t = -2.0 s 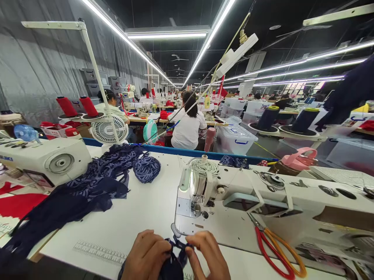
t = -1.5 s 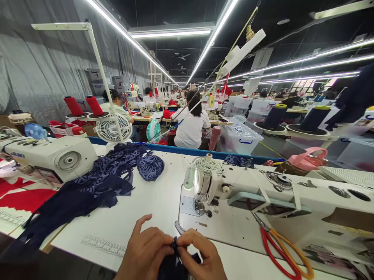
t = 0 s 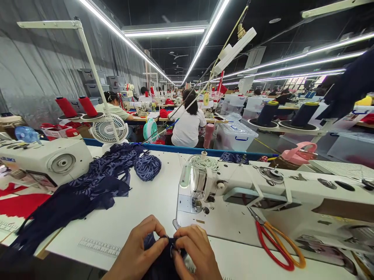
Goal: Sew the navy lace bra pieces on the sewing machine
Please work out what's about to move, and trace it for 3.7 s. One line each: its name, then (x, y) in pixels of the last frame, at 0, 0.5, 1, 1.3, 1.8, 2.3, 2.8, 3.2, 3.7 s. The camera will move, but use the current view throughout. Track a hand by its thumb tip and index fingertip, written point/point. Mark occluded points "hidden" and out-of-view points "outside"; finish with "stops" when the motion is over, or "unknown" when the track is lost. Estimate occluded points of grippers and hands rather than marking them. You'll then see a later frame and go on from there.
navy lace bra piece: (164, 261) (163, 266) (142, 191) (159, 205) (160, 201) (165, 190) (167, 187) stops
left hand: (167, 236)/(161, 244) (154, 250)/(152, 257) (156, 216)/(163, 217) (188, 225)/(188, 234) (180, 225)/(189, 226) (191, 215)/(195, 216) (188, 212)/(196, 211) (182, 210)/(193, 209) (182, 210)/(196, 210)
right hand: (182, 251)/(179, 252) (172, 248)/(168, 251) (165, 202)/(164, 209) (192, 216)/(186, 215) (203, 214)/(189, 203) (211, 220)/(204, 218) (212, 217)/(208, 222) (204, 214)/(198, 211) (203, 220)/(196, 222)

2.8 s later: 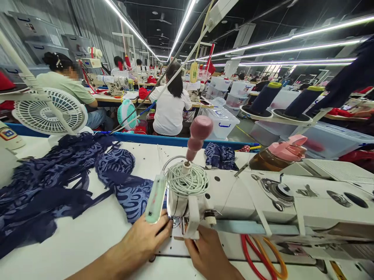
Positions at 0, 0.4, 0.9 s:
left hand: (162, 231)/(172, 227) (154, 230)/(169, 226) (155, 228)/(172, 226)
right hand: (192, 233)/(187, 239) (182, 234)/(174, 228) (181, 238)/(173, 240)

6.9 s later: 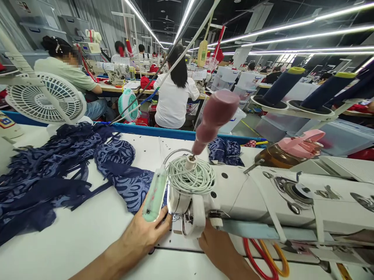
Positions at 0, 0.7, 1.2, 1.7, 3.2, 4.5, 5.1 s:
navy lace bra piece: (134, 187) (134, 183) (131, 182) (134, 185) outside outside outside
left hand: (159, 221)/(173, 220) (157, 218)/(168, 220) (154, 217)/(170, 214) (153, 215)/(163, 218) outside outside outside

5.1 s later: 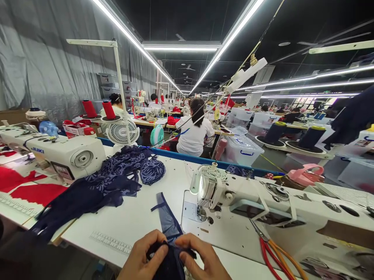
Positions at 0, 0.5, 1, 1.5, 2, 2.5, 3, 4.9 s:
navy lace bra piece: (170, 255) (172, 257) (132, 239) (162, 228) (163, 218) (162, 215) (166, 213) (170, 211)
left hand: (168, 243)/(166, 253) (170, 241)/(167, 249) (138, 214)/(136, 214) (190, 215)/(193, 219) (193, 229)/(197, 224) (192, 224)/(199, 220) (196, 221)/(201, 219) (181, 226)/(193, 230)
right hand: (181, 253)/(176, 243) (187, 252)/(185, 256) (137, 246)/(138, 226) (194, 240)/(194, 233) (201, 235)/(196, 224) (208, 240)/(199, 223) (209, 241)/(199, 219) (222, 259)/(209, 246)

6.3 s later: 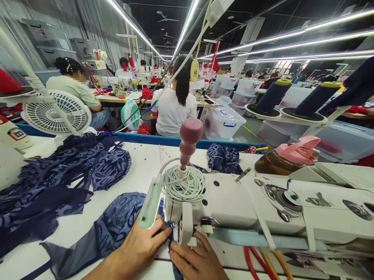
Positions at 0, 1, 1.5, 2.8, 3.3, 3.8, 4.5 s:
navy lace bra piece: (124, 222) (129, 218) (131, 217) (132, 207) (131, 204) (130, 204) (131, 200)
left hand: (161, 236)/(172, 235) (160, 230)/(170, 227) (161, 251)/(170, 245) (164, 231)/(173, 224) (164, 239)/(170, 243) (164, 235)/(171, 233) (166, 232)/(172, 230)
right hand: (179, 259)/(171, 256) (176, 262)/(170, 250) (174, 268)/(168, 266) (173, 257)/(168, 249) (173, 262)/(171, 265) (173, 267)/(167, 250) (174, 260)/(169, 248)

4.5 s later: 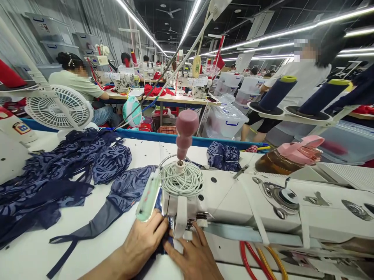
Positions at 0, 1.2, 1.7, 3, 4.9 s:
navy lace bra piece: (130, 194) (126, 202) (125, 202) (123, 198) (113, 241)
left hand: (164, 225)/(169, 224) (158, 227)/(165, 230) (159, 231)/(168, 233) unknown
right hand: (170, 252)/(166, 241) (172, 254)/(164, 239) (173, 255)/(165, 246) (187, 241)/(181, 247) (161, 279)/(161, 247)

